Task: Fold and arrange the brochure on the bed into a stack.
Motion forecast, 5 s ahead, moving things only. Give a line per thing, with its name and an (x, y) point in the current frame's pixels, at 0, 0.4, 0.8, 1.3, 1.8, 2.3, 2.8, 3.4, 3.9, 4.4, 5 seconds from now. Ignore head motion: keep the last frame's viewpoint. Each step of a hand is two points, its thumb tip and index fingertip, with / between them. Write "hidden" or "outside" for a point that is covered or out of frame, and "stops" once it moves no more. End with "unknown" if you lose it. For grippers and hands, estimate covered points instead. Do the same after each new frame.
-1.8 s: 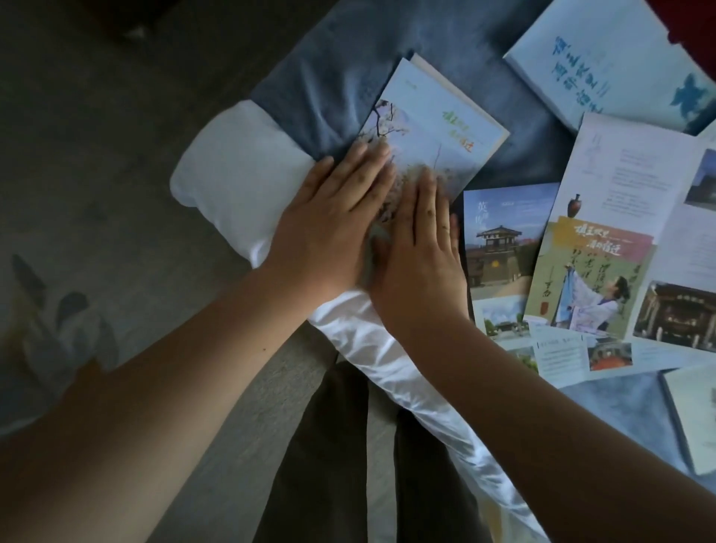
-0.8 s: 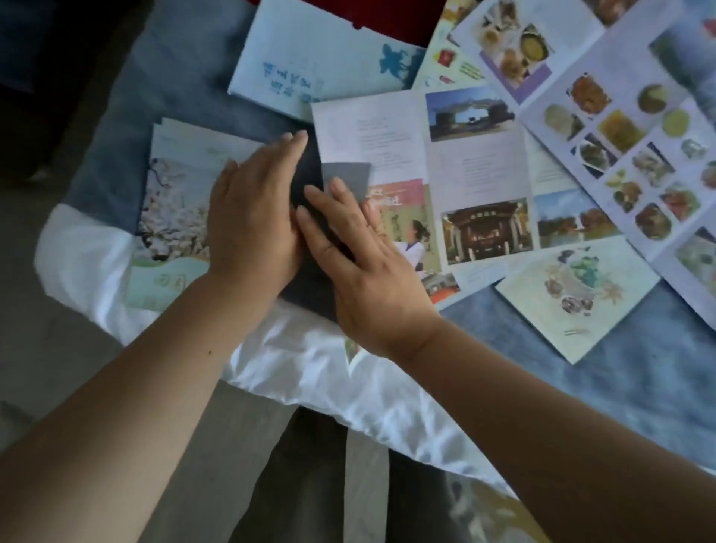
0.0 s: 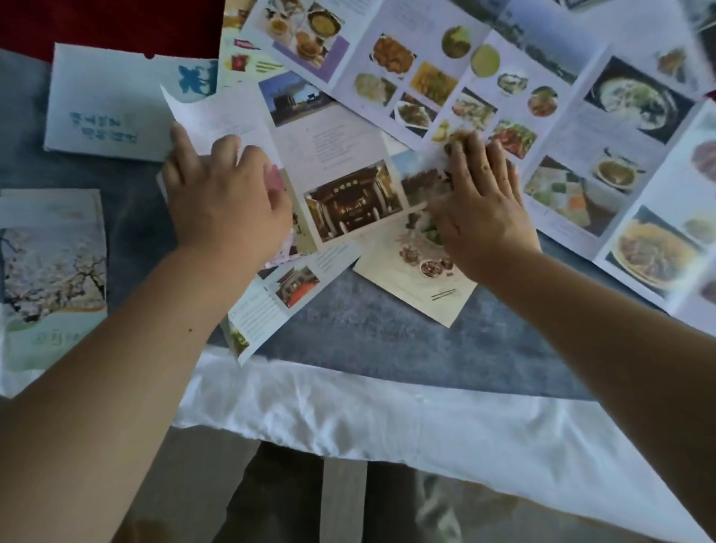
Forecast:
food brochure with crab cover: (509, 118) (490, 163) (484, 195) (478, 210) (451, 244) (430, 249) (454, 252) (517, 255) (509, 254) (490, 244) (552, 253)
brochure with wine jar cover: (336, 162) (444, 99) stops
left hand: (274, 188)/(250, 170) (343, 186)/(329, 131) (369, 220)/(351, 167) (353, 248)/(322, 191) (340, 322)/(303, 263) (261, 273)/(200, 227) (284, 312)/(311, 241) (407, 319)/(391, 267) (395, 294)/(331, 215) (335, 283)/(362, 223) (475, 322)/(523, 268)
right hand: (439, 194)/(464, 142) (429, 259)/(433, 215) (431, 298)/(429, 256) (424, 268)/(429, 224) (380, 305)/(392, 254) (376, 301)/(388, 254) (381, 299)/(395, 253) (439, 313)/(474, 260) (429, 307)/(466, 257) (399, 300)/(414, 252) (509, 321)/(540, 270)

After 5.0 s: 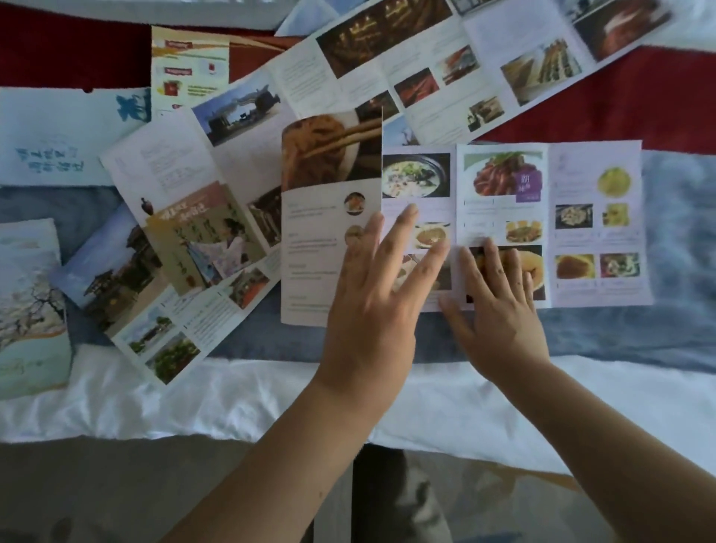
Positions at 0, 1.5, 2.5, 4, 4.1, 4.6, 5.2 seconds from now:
food brochure with crab cover: (464, 224) (398, 219) (406, 217) (474, 219) (472, 219) (342, 227) (280, 228)
left hand: (390, 288)/(431, 237) (285, 249)/(211, 202) (324, 251)/(269, 190) (447, 256)/(414, 204) (441, 256)/(417, 205) (306, 263)/(288, 214) (260, 262)/(199, 203)
right hand: (447, 294)/(469, 245) (367, 268)/(378, 224) (354, 271)/(363, 225) (484, 279)/(513, 230) (480, 279)/(511, 231) (373, 299)/(383, 249) (328, 296)/(336, 245)

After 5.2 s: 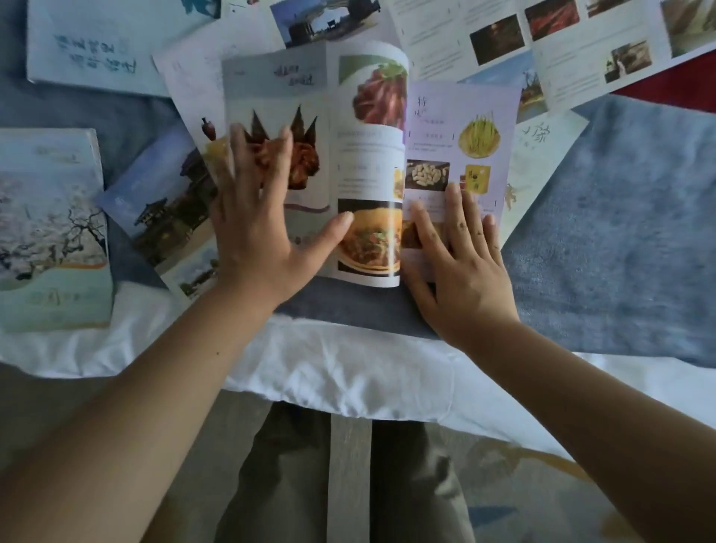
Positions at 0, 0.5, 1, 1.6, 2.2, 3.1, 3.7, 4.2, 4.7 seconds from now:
food brochure with crab cover: (369, 174) (414, 174) (452, 176) (475, 184) (470, 183) (386, 125) (29, 212) (52, 212) (76, 207)
left hand: (346, 211)/(278, 130) (419, 230)/(350, 129) (470, 245)/(461, 142) (507, 230)/(505, 177) (444, 188)/(445, 139) (341, 147)/(368, 149) outside (17, 218)/(20, 180) (55, 214)/(37, 175)
right hand: (409, 260)/(425, 202) (434, 265)/(455, 213) (484, 265)/(504, 212) (518, 265)/(528, 220) (471, 205)/(497, 158) (368, 196)/(408, 134) (46, 266)/(35, 199) (61, 266)/(62, 205) (84, 265)/(83, 205)

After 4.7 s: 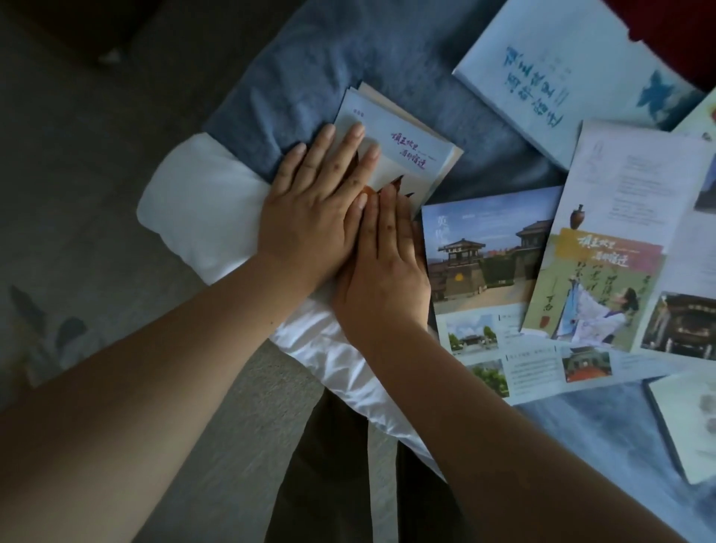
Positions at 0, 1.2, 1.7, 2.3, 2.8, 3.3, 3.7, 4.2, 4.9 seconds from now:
food brochure with crab cover: (375, 190) (343, 207) stops
brochure with wine jar cover: (638, 246) outside outside outside outside outside outside (715, 390) (692, 374)
left hand: (360, 189)/(366, 140) outside (665, 331)/(691, 262) (579, 267)/(593, 181) (623, 349)/(707, 279) (699, 400)/outside (684, 399)/(713, 349) (569, 348)/(598, 292) (524, 259)/(491, 192)
right hand: (343, 247)/(379, 191) outside (651, 410)/(676, 363) (580, 369)/(623, 323) (626, 382)/(650, 337) outside (715, 464)/outside (631, 430)/(685, 387) (612, 407)/(664, 367)

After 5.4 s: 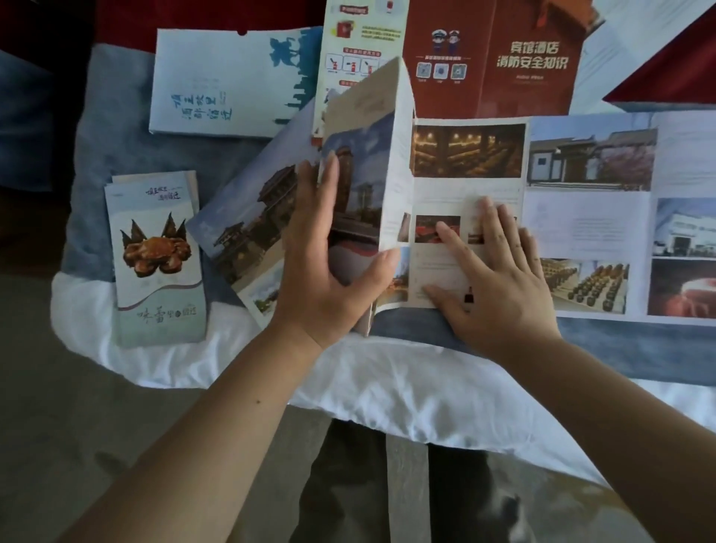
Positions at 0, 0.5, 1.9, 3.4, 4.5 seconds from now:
brochure with wine jar cover: (515, 218) (632, 226) (402, 203) (495, 197) (522, 212)
left hand: (391, 244)/(330, 167) (529, 253)/(487, 175) (358, 231)/(315, 175) (507, 222)/(474, 152) (502, 220)/(498, 170)
right hand: (433, 282)/(448, 221) (537, 286)/(593, 219) (461, 266)/(471, 212) (509, 264)/(531, 204) (555, 247)/(563, 190)

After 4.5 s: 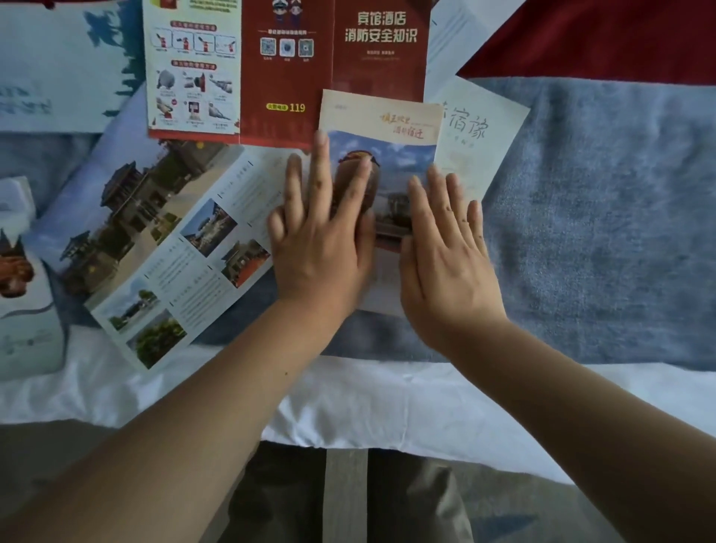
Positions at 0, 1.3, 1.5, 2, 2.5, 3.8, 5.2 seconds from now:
brochure with wine jar cover: (371, 204) outside outside outside (2, 275) (15, 284) (15, 284)
red fire safety brochure: (288, 54) (288, 54) (288, 54) (288, 54) (288, 54) (288, 54) (356, 141)
left hand: (368, 211)/(359, 157) outside outside outside outside (77, 239)/(59, 188) (355, 187)/(255, 137)
right hand: (415, 238)/(422, 176) (25, 305)/(2, 240) (14, 316)/outside (70, 251)/(89, 185) (7, 320)/outside (100, 237)/(83, 235) (372, 220)/(404, 162)

